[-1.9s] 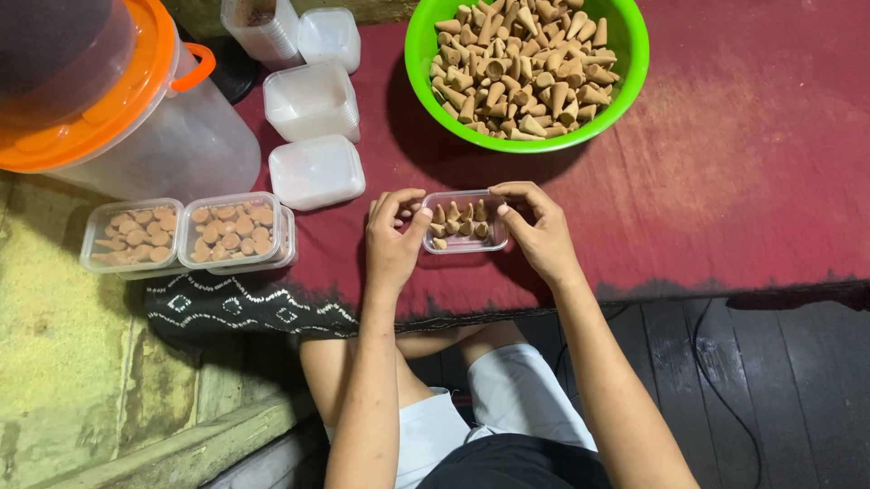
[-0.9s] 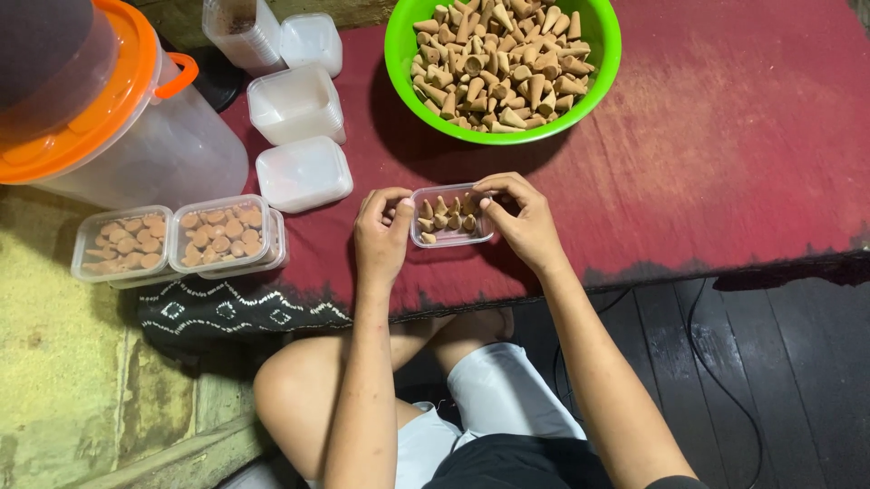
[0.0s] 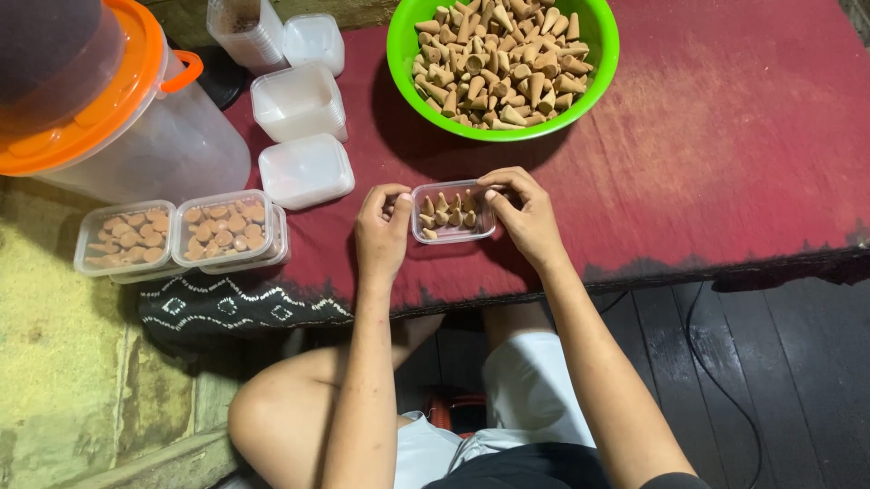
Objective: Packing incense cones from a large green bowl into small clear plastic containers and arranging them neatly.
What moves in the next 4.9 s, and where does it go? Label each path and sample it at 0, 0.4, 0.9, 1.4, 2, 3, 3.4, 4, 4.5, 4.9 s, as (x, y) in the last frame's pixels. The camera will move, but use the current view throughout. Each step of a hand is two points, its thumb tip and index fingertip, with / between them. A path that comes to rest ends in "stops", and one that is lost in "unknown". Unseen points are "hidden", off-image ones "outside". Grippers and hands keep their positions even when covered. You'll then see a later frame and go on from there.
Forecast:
tan incense cone: hidden hidden hidden hidden hidden (464, 178) (441, 219) (437, 230) stops
left hand: (407, 198)/(409, 192) (406, 198)/(410, 195) (401, 194)/(403, 188) (489, 136)/(486, 128) (501, 118)/(494, 129) (461, 186)/(453, 174) (430, 213)/(429, 209) (420, 214)/(418, 216) stops
right hand: (487, 194)/(480, 184) (489, 191)/(482, 182) (515, 188)/(501, 181) (545, 139)/(536, 124) (537, 134)/(529, 125) (472, 173)/(466, 157) (454, 226)/(448, 222) (448, 232)/(448, 225) (442, 238)/(443, 234) (437, 239)/(434, 229)

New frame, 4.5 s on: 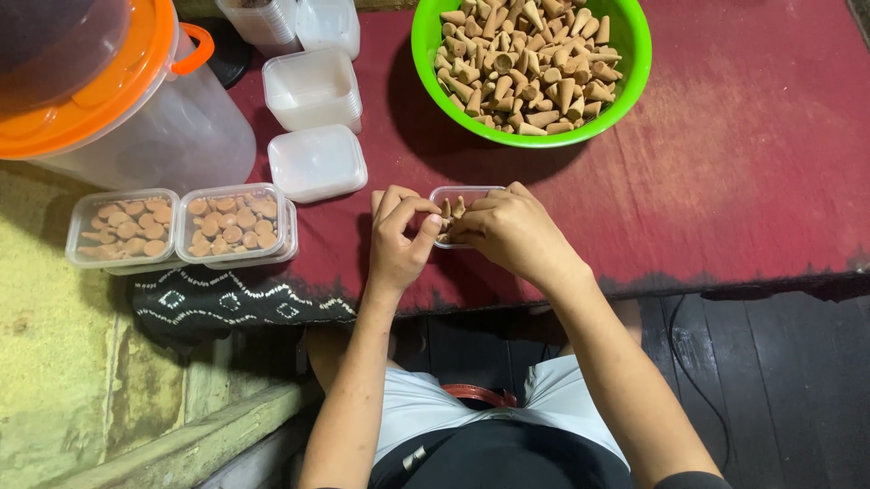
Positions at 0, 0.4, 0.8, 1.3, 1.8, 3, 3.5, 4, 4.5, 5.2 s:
left hand: (439, 215)/(438, 217) (438, 213)/(436, 215) (425, 199)/(425, 200) (434, 204)/(432, 195) (429, 201)/(431, 198) (425, 308)/(426, 295) (422, 294)/(424, 283) (421, 233)/(425, 230) (423, 197)/(424, 191) (441, 212)/(439, 206)
right hand: (462, 242)/(463, 237) (458, 242)/(456, 232) (536, 208)/(530, 187) (513, 227)/(510, 201) (515, 225)/(512, 203) (497, 348)/(502, 292) (502, 331)/(503, 276) (500, 269)/(502, 219) (492, 241)/(496, 194) (492, 231)/(492, 196)

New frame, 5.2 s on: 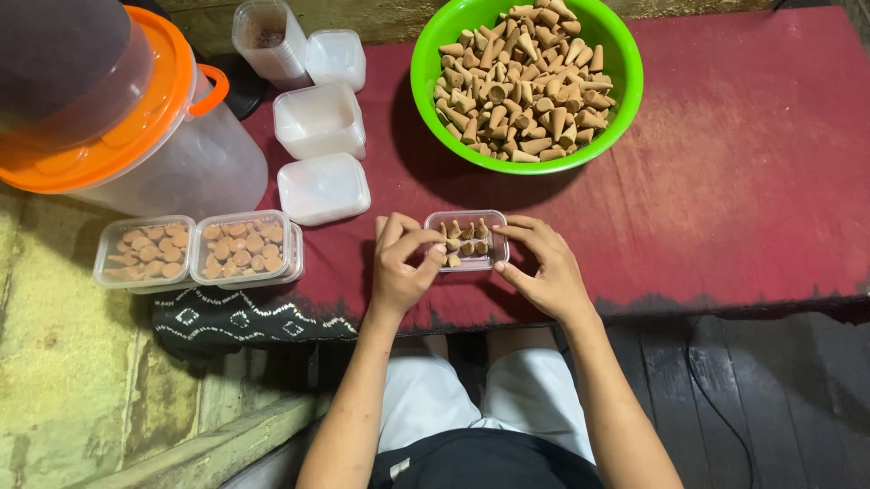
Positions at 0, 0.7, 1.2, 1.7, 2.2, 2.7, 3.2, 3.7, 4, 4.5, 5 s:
left hand: (443, 245)/(441, 240) (462, 259)/(455, 258) (459, 246)/(454, 238) (404, 213)/(419, 222) (421, 214)/(423, 225) (401, 303)/(412, 307) (397, 311)/(405, 314) (408, 241)/(407, 255) (417, 226)/(414, 238) stops
right hand: (493, 263)/(493, 229) (496, 249)/(484, 232) (491, 252)/(482, 230) (492, 256)/(488, 219) (508, 240)/(500, 210) (496, 339)/(493, 301) (491, 348)/(490, 304) (493, 269)/(488, 230) (493, 251)/(485, 225) (489, 254)/(482, 233) (490, 253)/(483, 232)

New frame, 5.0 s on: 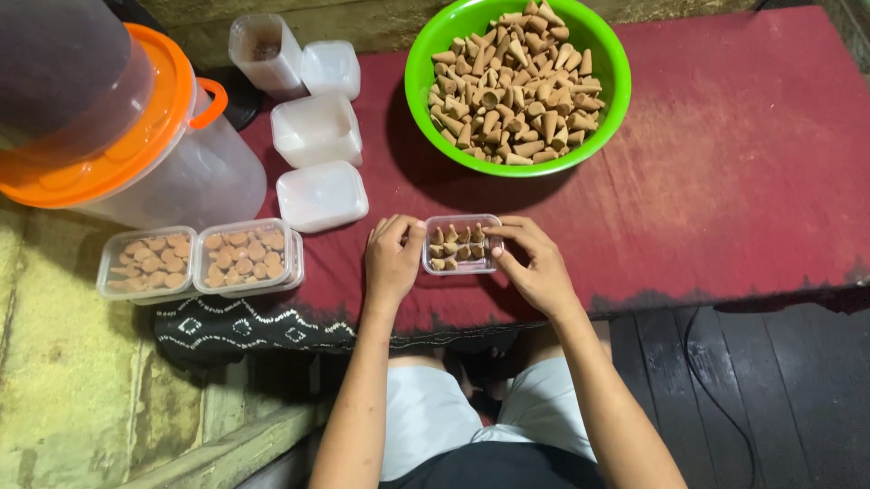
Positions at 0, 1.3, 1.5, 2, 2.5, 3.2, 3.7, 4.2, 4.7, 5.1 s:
tan incense cone: hidden hidden hidden hidden hidden (485, 154) (480, 224) (475, 253) (467, 260) (459, 263)
left hand: (423, 224)/(421, 236) (422, 226)/(422, 224) (423, 224)/(423, 218) (477, 117)/(471, 115) (460, 107)/(457, 106) (476, 150)/(478, 156) (472, 226)/(474, 213) (470, 243)/(476, 240) (463, 256)/(464, 252) (449, 267)/(447, 264)
right hand: (492, 249)/(485, 230) (509, 240)/(499, 227) (531, 228)/(517, 219) (532, 135)/(519, 120) (530, 144)/(517, 129) (488, 161)/(490, 146) (486, 235)/(478, 217) (477, 257)/(475, 247) (469, 265)/(474, 255) (466, 269)/(467, 254)

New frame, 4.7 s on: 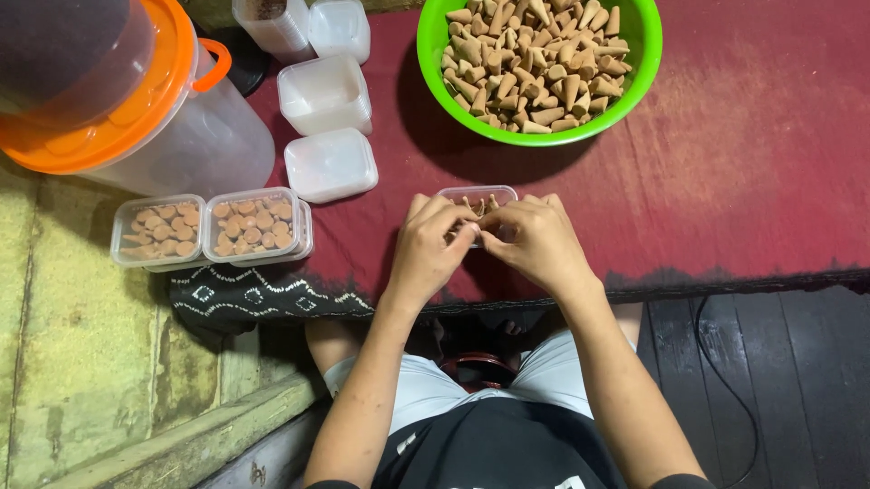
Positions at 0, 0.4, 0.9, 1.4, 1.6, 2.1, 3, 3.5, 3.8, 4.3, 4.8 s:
left hand: (474, 226)/(475, 223) (459, 238)/(457, 235) (466, 235)/(459, 238) (468, 232)/(460, 237) (468, 227)/(461, 228) (480, 220)/(476, 218) (436, 231)/(438, 225) (427, 230)/(427, 213) (426, 226)/(420, 209) (456, 233)/(455, 230) (473, 225)/(470, 224)
right hand: (479, 237)/(485, 226) (476, 240)/(478, 225) (477, 243)/(479, 237) (480, 242)/(482, 239) (491, 234)/(483, 229) (512, 226)/(499, 212) (504, 234)/(491, 224) (504, 237)/(489, 220) (514, 227)/(503, 206) (491, 227)/(487, 216) (485, 226)/(481, 218)

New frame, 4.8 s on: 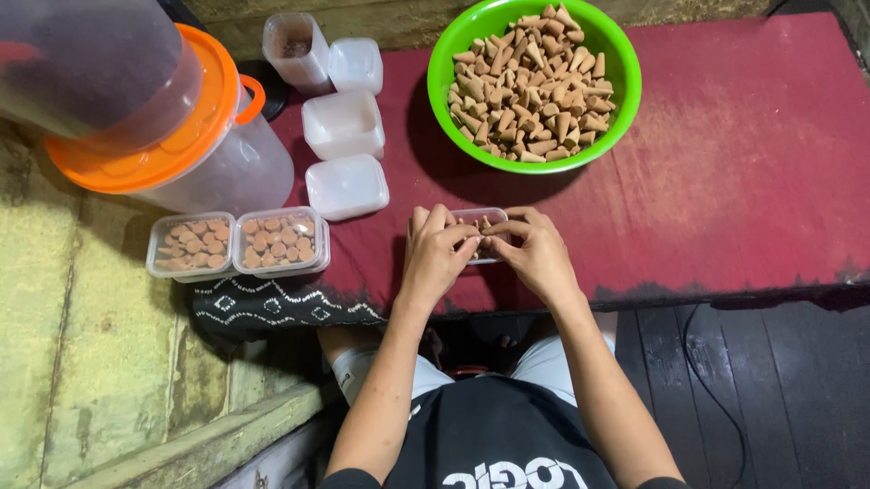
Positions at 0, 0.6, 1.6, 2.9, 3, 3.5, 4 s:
left hand: (478, 240)/(475, 239) (477, 221)/(473, 222) (476, 253)/(475, 254) (417, 225)/(426, 232) (418, 225)/(428, 235) (434, 217)/(440, 221) (478, 129)/(481, 127)
right hand: (489, 241)/(485, 234) (490, 222)/(485, 215) (494, 239)/(490, 232) (523, 224)/(513, 213) (521, 224)/(511, 215) (540, 214)/(531, 203) (502, 119)/(499, 114)

